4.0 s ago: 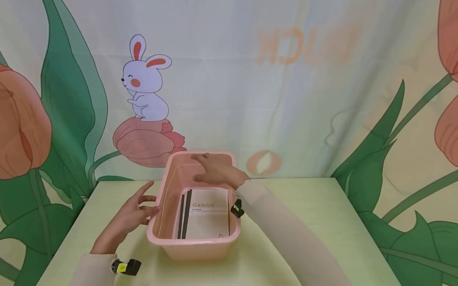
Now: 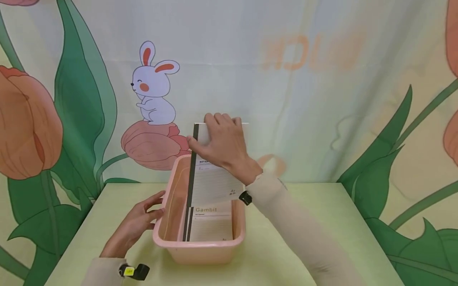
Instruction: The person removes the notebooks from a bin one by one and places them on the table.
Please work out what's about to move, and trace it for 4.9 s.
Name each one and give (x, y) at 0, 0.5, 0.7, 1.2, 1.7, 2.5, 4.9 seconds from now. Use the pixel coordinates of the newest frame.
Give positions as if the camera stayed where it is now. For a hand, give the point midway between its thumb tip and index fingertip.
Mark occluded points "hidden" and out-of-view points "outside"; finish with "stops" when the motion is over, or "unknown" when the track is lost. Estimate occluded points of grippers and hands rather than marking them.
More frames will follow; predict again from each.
white Gambit notebook with black spine: (217, 164) (272, 175) (284, 191) (280, 209) (274, 209) stops
right hand: (199, 137) (262, 149) (272, 164) (258, 181) (247, 178) (249, 173) (189, 189)

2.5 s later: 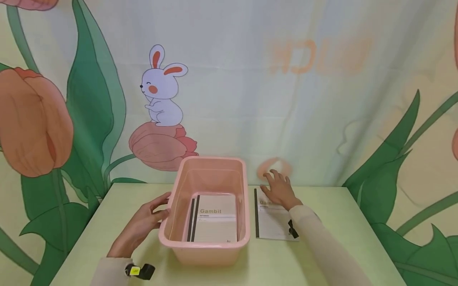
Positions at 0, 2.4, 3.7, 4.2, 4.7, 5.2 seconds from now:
white Gambit notebook with black spine: (215, 218) (215, 218) hidden (211, 220) (212, 210) (212, 190)
right hand: (253, 176) (194, 190) unknown

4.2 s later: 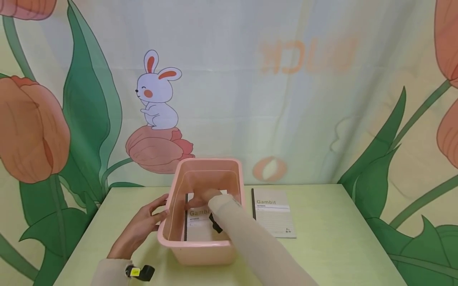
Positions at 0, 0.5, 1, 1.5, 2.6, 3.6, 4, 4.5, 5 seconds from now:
white Gambit notebook with black spine: (206, 218) (207, 207) (205, 187) (240, 160) (316, 195) (310, 206) (310, 211) stops
right hand: (181, 196) (182, 177) (185, 160) (222, 138) (289, 172) (280, 180) (279, 178) (281, 171) (275, 165)

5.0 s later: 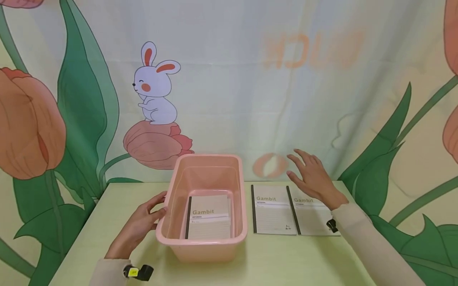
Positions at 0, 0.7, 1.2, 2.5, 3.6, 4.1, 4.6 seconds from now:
right hand: (276, 162) (244, 155) (217, 160) unknown

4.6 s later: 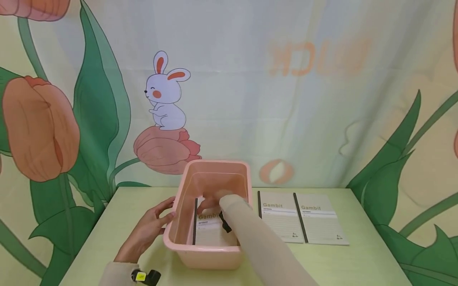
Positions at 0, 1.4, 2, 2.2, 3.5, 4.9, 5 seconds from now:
white Gambit notebook with black spine: hidden (219, 192) (227, 177) (233, 179) (293, 256) (293, 260) (293, 260)

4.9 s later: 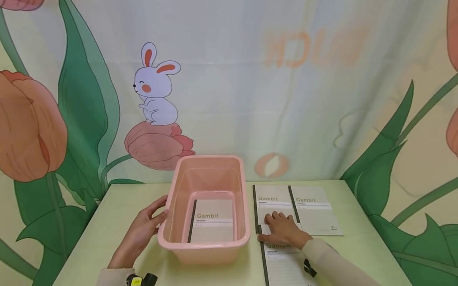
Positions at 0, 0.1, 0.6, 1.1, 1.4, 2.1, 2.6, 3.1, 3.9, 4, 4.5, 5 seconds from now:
right hand: (254, 221) (253, 221) (253, 216) (249, 191) (245, 174) (207, 163) (198, 178) (200, 191) (199, 199) (198, 201) (192, 197) (188, 187)

